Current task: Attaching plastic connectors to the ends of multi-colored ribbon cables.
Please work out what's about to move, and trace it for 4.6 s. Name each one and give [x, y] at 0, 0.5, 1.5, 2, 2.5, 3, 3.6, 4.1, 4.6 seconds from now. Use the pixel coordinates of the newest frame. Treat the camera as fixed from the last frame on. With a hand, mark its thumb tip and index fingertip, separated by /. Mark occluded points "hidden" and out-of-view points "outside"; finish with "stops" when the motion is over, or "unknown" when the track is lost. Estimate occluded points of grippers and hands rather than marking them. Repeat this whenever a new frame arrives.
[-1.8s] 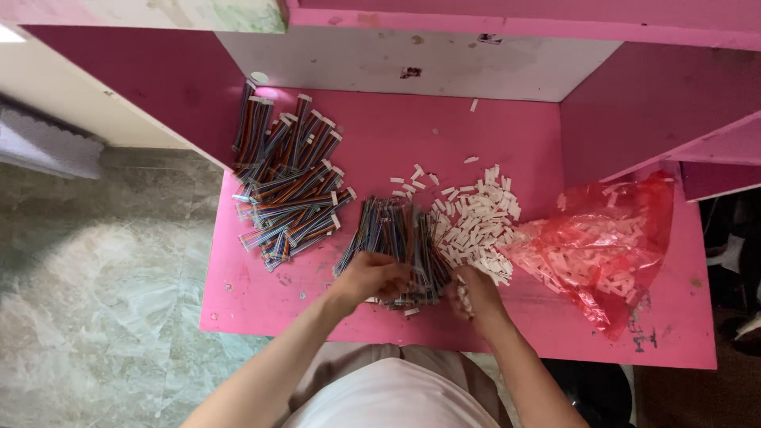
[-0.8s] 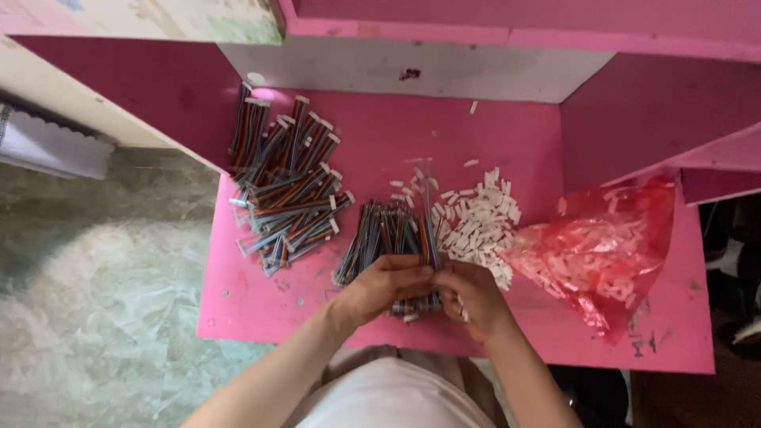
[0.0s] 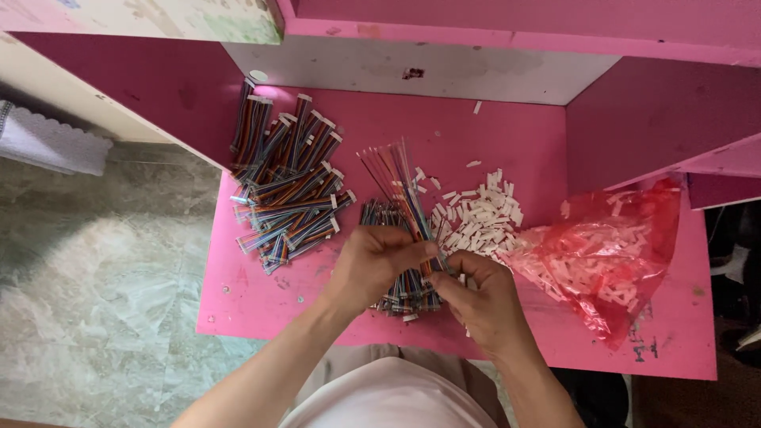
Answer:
multi-colored ribbon cable: [411, 214] [420, 205] [402, 280] [405, 312] [402, 315] [398, 313] [398, 315] [401, 318] [387, 298]
left hand: [429, 250]/[423, 271] [428, 249]/[422, 276] [414, 234]/[428, 231] [439, 281]/[452, 280] [435, 285]/[449, 287] [431, 283]/[442, 285] [433, 285]/[438, 289] [435, 285]/[446, 290] [422, 262]/[437, 271]
right hand: [436, 280]/[443, 285] [442, 281]/[442, 286] [441, 320]/[429, 314] [463, 249]/[457, 260] [454, 248]/[455, 268] [454, 244]/[460, 274] [452, 250]/[457, 287] [446, 259]/[436, 256] [475, 266]/[447, 257]

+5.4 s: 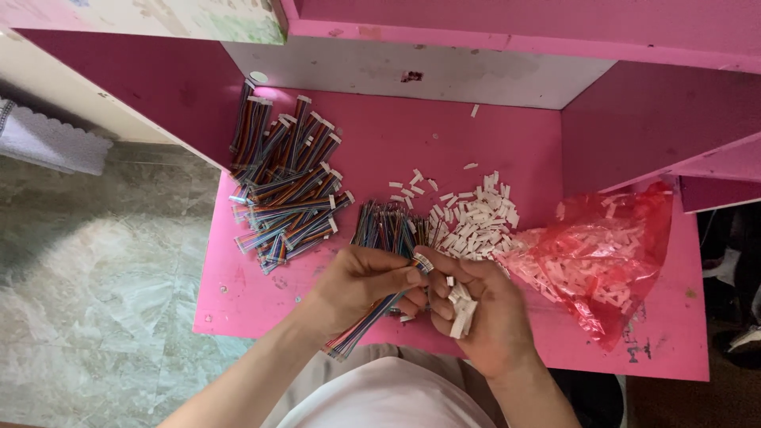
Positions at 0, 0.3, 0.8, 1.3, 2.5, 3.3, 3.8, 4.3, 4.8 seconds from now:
multi-colored ribbon cable: [378, 309] [381, 323] [362, 319] [358, 318] [358, 311] [379, 282] [376, 297] [356, 287] [361, 270]
handful of white plastic connectors: [460, 309] [467, 321] [477, 328] [478, 329] [460, 316] [455, 308] [460, 313] [462, 313] [470, 317]
white plastic connector: hidden hidden [432, 293] [431, 300] [417, 300] [419, 278] [418, 291] [422, 285] [428, 275]
left hand: [414, 276]/[424, 287] [422, 307]/[430, 319] [411, 309]/[419, 317] [410, 313]/[413, 325] [406, 307]/[408, 323] [400, 289]/[393, 301] [392, 285]/[388, 290] [399, 283]/[403, 285] [404, 291]/[412, 282]
right hand: [469, 263]/[425, 252] [447, 279]/[432, 260] [448, 298]/[430, 286] [450, 301]/[427, 285] [430, 304]/[425, 291] [425, 283]/[424, 271] [426, 297]/[421, 286] [430, 290]/[425, 279] [440, 282]/[430, 269]

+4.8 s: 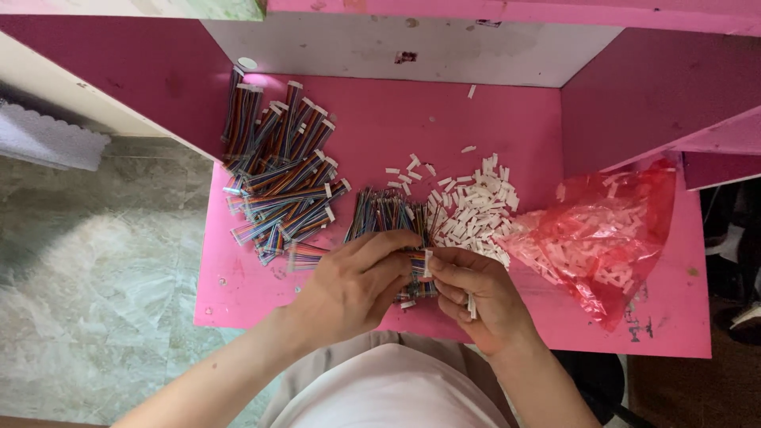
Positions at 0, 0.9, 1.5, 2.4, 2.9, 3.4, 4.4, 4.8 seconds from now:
multi-colored ribbon cable: hidden [402, 249] [388, 248] [402, 310] [398, 311] stops
handful of white plastic connectors: [471, 304] [440, 312] [450, 311] [476, 286] [469, 282] [472, 287] [473, 285] [478, 294]
left hand: [403, 279]/[410, 269] [404, 267]/[396, 280] [369, 216]/[385, 218] [440, 278]/[433, 290] [433, 274]/[428, 281] [428, 273]/[425, 280] [427, 270]/[426, 274] [433, 273]/[429, 275]
right hand: [440, 269]/[430, 257] [419, 280]/[422, 300] [413, 311]/[411, 319] [452, 225]/[457, 266] [436, 224]/[432, 257] [444, 223]/[450, 266] [445, 223]/[456, 264] [440, 231]/[448, 273]

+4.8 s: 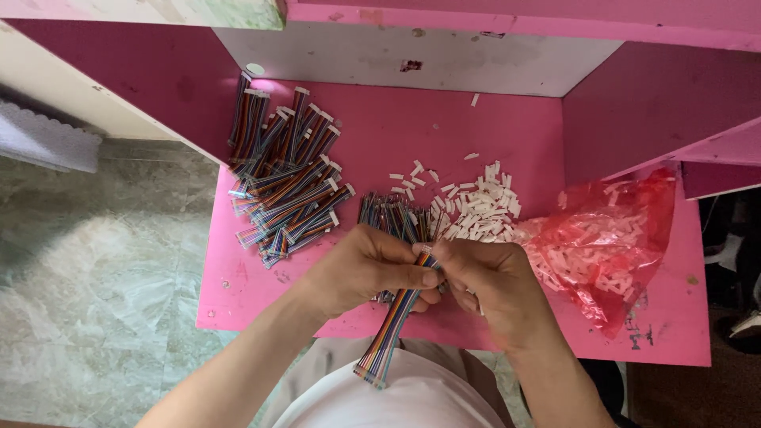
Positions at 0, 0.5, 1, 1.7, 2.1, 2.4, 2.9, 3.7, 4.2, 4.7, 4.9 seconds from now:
multi-colored ribbon cable: [397, 316] [401, 304] [380, 288] [372, 316] [371, 318] [371, 324] [357, 313] [355, 309] [354, 307] [350, 322] [352, 320]
handful of white plastic connectors: [479, 303] [484, 291] [466, 286] [459, 295] [458, 315] [466, 332] [476, 323] [477, 324] [475, 306] [459, 302] [465, 298]
white plastic connector: hidden hidden hidden hidden hidden [434, 299] [432, 298] [431, 297] [430, 292] stops
left hand: [435, 281]/[431, 283] [433, 259]/[437, 271] [414, 251]/[425, 255] [416, 297]/[422, 306] [413, 303]/[422, 306] [417, 312]/[425, 320] [408, 313]/[411, 319] [409, 308]/[410, 318] [409, 310]/[404, 318] [408, 314]/[405, 326] [406, 306]/[413, 319]
right hand: [442, 239]/[450, 282] [468, 224]/[462, 266] [475, 244]/[429, 230] [447, 268]/[422, 248] [437, 283]/[427, 271] [440, 303]/[423, 294] [450, 300]/[429, 288] [450, 301]/[431, 287] [444, 299]/[438, 285] [425, 306]/[418, 299] [431, 303]/[425, 296]

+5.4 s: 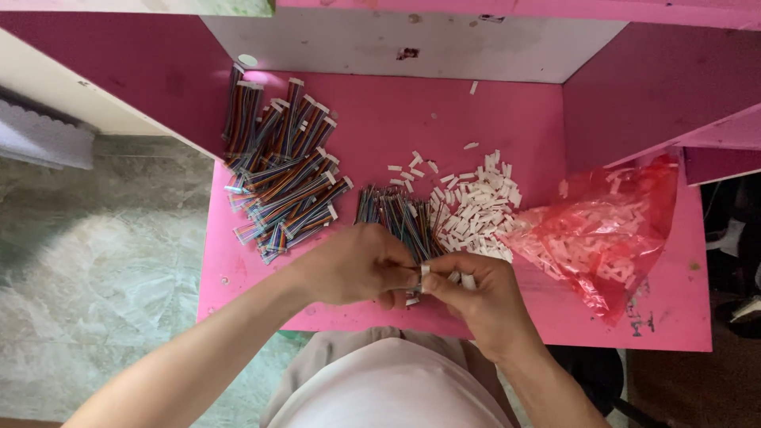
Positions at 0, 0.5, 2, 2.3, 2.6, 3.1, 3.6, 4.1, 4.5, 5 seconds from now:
multi-colored ribbon cable: hidden hidden hidden [391, 248] [382, 242] [392, 228] [395, 245] [405, 293] [401, 296] [387, 287]
handful of white plastic connectors: [464, 281] [459, 282] hidden [434, 307] [449, 316] [457, 296] [449, 314] [486, 268] [494, 257] [478, 281]
left hand: [413, 283]/[403, 301] [405, 279]/[398, 289] [407, 284]/[381, 272] [394, 273]/[389, 288] [391, 268]/[411, 258] [402, 247]/[418, 243] [385, 201]/[400, 196] [437, 261]/[437, 266] [444, 260]/[446, 270] [425, 254]/[437, 258]
right hand: [428, 285]/[424, 277] [428, 277]/[425, 265] [419, 273]/[419, 283] [407, 268]/[420, 287] [420, 282]/[409, 299] [425, 286]/[433, 308] [410, 320]/[410, 340] [466, 219]/[481, 286] [457, 219]/[457, 259] [473, 224]/[433, 227]

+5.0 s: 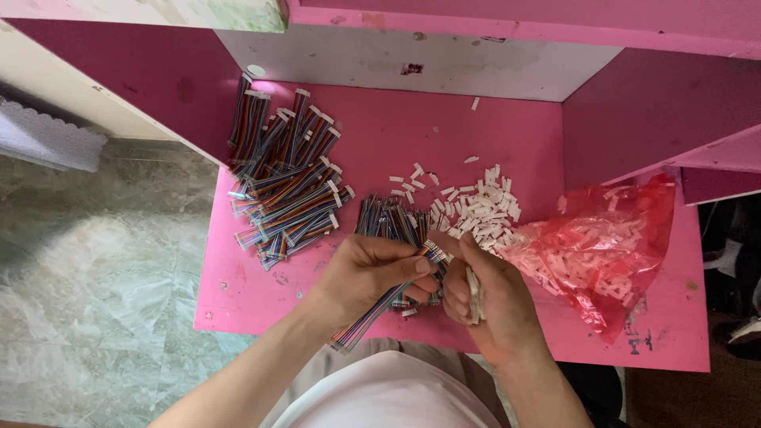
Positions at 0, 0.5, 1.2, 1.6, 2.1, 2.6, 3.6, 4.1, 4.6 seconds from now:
multi-colored ribbon cable: [384, 298] [374, 308] [360, 323] [357, 321] [354, 315] [354, 316] [377, 287] stops
handful of white plastic connectors: [474, 295] [471, 301] [476, 325] [475, 327] [477, 329] [464, 304] [457, 292] stops
white plastic connector: hidden hidden [436, 299] [434, 301] [433, 300] [425, 298] [423, 282] stops
left hand: [422, 266]/[434, 271] [413, 279]/[425, 280] [408, 319]/[411, 329] [407, 318]/[413, 325] [407, 313]/[411, 320] [405, 316]/[406, 322] [400, 295]/[401, 307] [393, 288]/[387, 304] [398, 294]/[390, 307]
right hand: [471, 238]/[431, 239] [473, 273]/[431, 244] [451, 302]/[429, 289] [450, 305]/[431, 290] [446, 307]/[436, 293] [431, 310]/[426, 298] [430, 291]/[427, 276] stops

